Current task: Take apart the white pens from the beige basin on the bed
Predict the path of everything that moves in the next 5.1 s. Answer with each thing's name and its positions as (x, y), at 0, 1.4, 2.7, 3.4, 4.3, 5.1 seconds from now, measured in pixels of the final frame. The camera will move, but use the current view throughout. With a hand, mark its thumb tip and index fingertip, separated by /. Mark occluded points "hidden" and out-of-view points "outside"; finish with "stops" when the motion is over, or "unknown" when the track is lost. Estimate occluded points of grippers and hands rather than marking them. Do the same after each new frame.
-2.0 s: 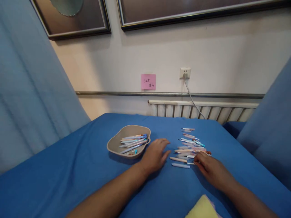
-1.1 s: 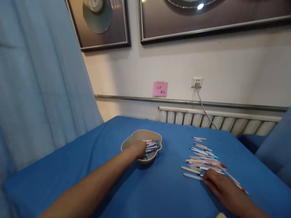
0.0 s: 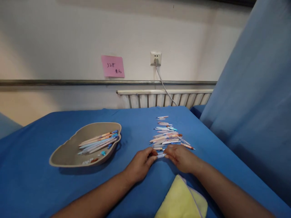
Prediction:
left hand: (157, 156)/(157, 158) (157, 160)/(154, 161) (156, 160)/(154, 164) (157, 165)/(155, 160) (156, 161)/(156, 163) (156, 159)/(158, 163)

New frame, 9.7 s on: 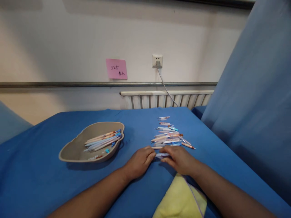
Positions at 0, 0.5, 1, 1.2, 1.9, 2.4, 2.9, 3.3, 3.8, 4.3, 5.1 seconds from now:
pale blue-white pen: (161, 155) (160, 156) (157, 159) (155, 161) (158, 157) (160, 155) (159, 155) (157, 150) (156, 150) (155, 148) hidden
left hand: (156, 153)/(155, 161) (157, 157)/(156, 160) (158, 154)/(156, 163) (159, 159)/(155, 166) (158, 153)/(154, 167) (159, 156)/(155, 164) (157, 152)/(155, 165) (152, 152)/(152, 153) (154, 151)/(155, 150) (153, 150)/(154, 149) (100, 154)/(102, 151)
right hand: (162, 160)/(160, 156) (162, 158)/(164, 159) (160, 160)/(163, 161) (159, 162)/(163, 162) (165, 158)/(163, 160) (164, 156)/(163, 156) (165, 154)/(166, 155) (172, 151)/(172, 151) (173, 153)/(168, 149) (179, 148)/(177, 149) (170, 155)/(168, 157)

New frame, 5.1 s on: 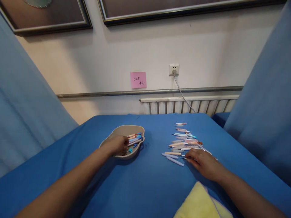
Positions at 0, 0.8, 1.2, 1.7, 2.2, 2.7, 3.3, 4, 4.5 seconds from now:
pinkish-white pen: (132, 140) (160, 148) (179, 154) (176, 153) (176, 154) (176, 156) (175, 156) (174, 153) (170, 149)
right hand: (188, 159)/(186, 160) (190, 151)/(186, 148) (185, 154)/(180, 152) (184, 156)/(182, 157) (185, 157)/(183, 157) (185, 158)/(183, 158) (184, 158)/(183, 158) (187, 156)/(185, 156) (194, 155)/(191, 150)

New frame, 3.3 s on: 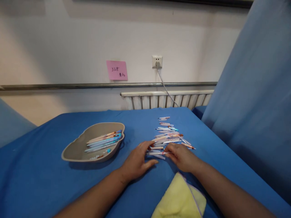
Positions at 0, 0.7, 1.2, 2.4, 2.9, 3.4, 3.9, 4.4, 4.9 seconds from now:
pinkish-white pen: (157, 154) (156, 151) (151, 148) hidden hidden hidden hidden hidden hidden
white pen: hidden hidden hidden hidden (108, 144) (133, 147) (161, 150) stops
left hand: (155, 157)/(156, 145) (148, 147)/(151, 143) (150, 149)/(150, 143) (104, 154)/(103, 151) (100, 161)/(102, 156) unknown
right hand: (166, 155)/(165, 155) (168, 152)/(167, 153) (176, 150)/(173, 146) (170, 153)/(167, 153) (169, 157)/(165, 158) (168, 154)/(164, 153) (166, 154)/(165, 154) (165, 154)/(165, 156) (165, 153)/(164, 153)

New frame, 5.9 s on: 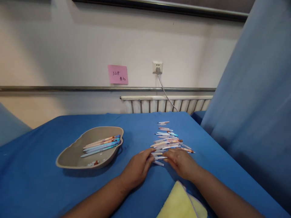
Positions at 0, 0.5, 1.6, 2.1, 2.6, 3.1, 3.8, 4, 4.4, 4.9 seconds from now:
white pen: (160, 157) (158, 160) (159, 156) (154, 155) hidden hidden hidden hidden hidden hidden
white pen with blue end: hidden hidden hidden hidden hidden hidden hidden (105, 148) (152, 151) (160, 156)
left hand: (154, 160)/(157, 153) (151, 156)/(155, 152) (154, 160)/(155, 151) (151, 157)/(152, 150) (153, 165)/(158, 156) (152, 164)/(157, 154) (96, 158)/(98, 155) (97, 156)/(97, 156) (143, 153)/(145, 152) (157, 156)/(156, 163)
right hand: (165, 160)/(161, 159) (165, 161)/(162, 159) (166, 160)/(162, 154) (177, 151)/(173, 152) (175, 154)/(170, 153) (170, 160)/(166, 157) (167, 163)/(162, 163) (167, 162)/(163, 164) (166, 157)/(161, 146) (165, 159)/(164, 161)

